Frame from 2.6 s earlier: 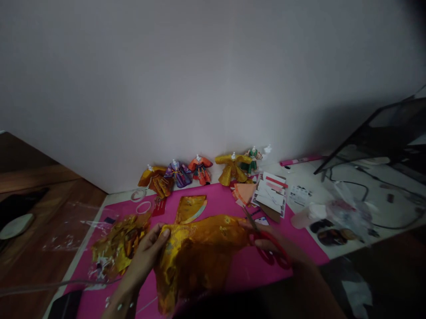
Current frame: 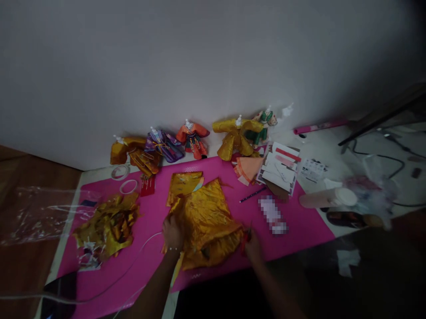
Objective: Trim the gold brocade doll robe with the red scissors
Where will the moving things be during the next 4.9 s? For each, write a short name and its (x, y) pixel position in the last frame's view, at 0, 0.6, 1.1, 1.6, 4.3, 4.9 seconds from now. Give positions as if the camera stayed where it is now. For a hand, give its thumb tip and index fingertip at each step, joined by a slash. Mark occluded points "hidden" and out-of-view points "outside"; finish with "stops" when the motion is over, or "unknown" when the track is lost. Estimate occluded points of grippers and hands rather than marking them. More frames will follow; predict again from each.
large gold brocade fabric: (206, 226) (208, 232) stops
red-handled scissors: hidden (258, 247) (255, 241) (252, 235) (253, 230) (217, 183)
left hand: (183, 220)/(179, 214) (175, 222)/(171, 219) (175, 230)/(172, 228) (176, 228)/(172, 225) (190, 253)/(189, 254) (190, 246)/(193, 230)

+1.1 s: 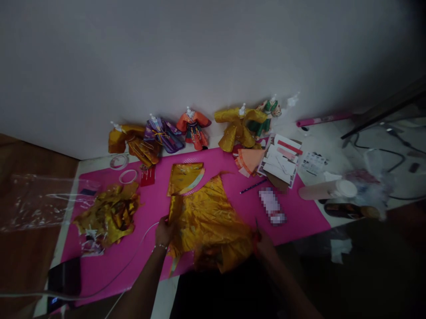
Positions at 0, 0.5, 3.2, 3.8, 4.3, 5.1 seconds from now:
red-handled scissors: (254, 230) (251, 225) (252, 220) (217, 174) (218, 166) (222, 192)
left hand: (176, 219)/(172, 217) (176, 217)/(172, 214) (190, 241)/(189, 242) (191, 234)/(193, 219) (190, 234)/(192, 218) (195, 231)/(194, 216)

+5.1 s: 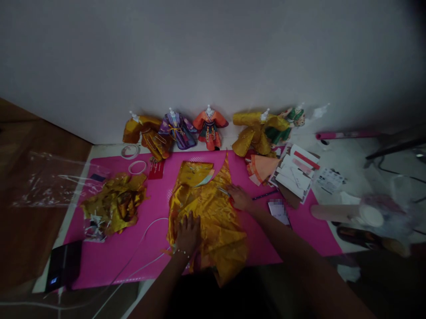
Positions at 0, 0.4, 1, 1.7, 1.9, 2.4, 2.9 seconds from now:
red-handled scissors: (229, 196) (235, 219) (244, 250) (241, 250) (239, 239) (229, 210) (221, 206)
left hand: (197, 232)/(198, 216) (210, 241)/(211, 227) (212, 257)/(222, 247) (213, 260)/(219, 248) (210, 248)/(215, 238) (199, 228)/(199, 212) (200, 230)/(200, 212)
right hand: (225, 198)/(223, 191) (231, 221)/(229, 212) (240, 255)/(234, 241) (238, 255)/(234, 243) (235, 246)/(232, 233) (226, 213)/(224, 203) (217, 209)/(214, 200)

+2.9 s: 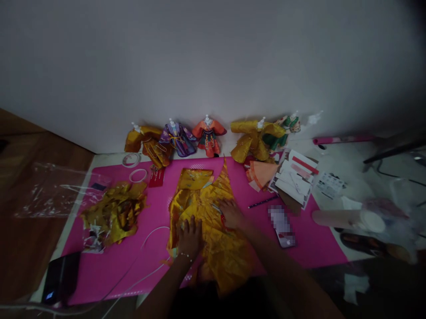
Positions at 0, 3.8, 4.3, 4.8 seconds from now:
large gold brocade fabric: (212, 227) (211, 239) (213, 241) (216, 241)
red-handled scissors: (221, 214) (250, 254) (258, 245) (255, 244)
left hand: (201, 239)/(200, 220) (183, 225)/(179, 224) (184, 222)/(180, 221) (193, 224)/(196, 225)
right hand: (217, 216)/(214, 208) (246, 256)/(246, 259) (250, 245)/(249, 243) (245, 244)/(243, 240)

